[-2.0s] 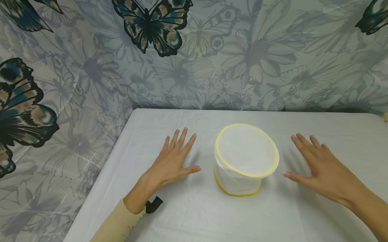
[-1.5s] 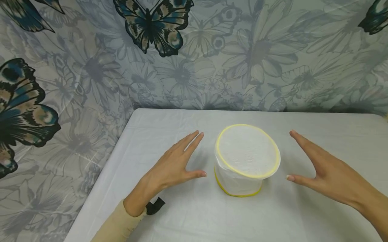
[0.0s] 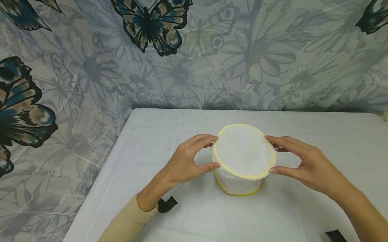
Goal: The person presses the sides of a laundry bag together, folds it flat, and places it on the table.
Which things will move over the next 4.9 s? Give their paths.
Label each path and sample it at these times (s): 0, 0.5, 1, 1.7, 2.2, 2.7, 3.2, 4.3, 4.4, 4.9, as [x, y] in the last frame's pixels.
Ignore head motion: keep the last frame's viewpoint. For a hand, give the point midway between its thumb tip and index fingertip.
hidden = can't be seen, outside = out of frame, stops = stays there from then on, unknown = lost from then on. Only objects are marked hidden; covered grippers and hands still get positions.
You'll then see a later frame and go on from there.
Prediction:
white mesh laundry bag with yellow rims: [243, 159] [244, 159] [243, 161] [244, 162] [243, 164] [242, 164] [241, 165] [239, 169] stops
left hand: [225, 153] [229, 155] [230, 157] [230, 158] [232, 162] [231, 162] [232, 166] [233, 169] [233, 169] [229, 168]
right hand: [275, 157] [273, 156] [269, 159] [269, 160] [263, 165] [264, 165] [262, 165] [257, 169] stops

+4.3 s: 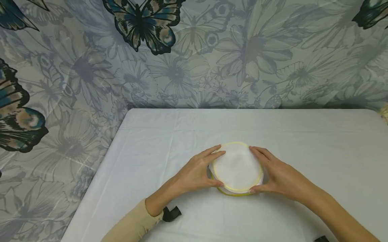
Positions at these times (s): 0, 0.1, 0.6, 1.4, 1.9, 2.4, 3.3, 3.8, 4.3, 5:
right hand: [255, 169] [255, 169] [255, 170] [255, 170] [248, 172] [246, 175] [242, 178] [241, 180] [240, 190] [245, 196]

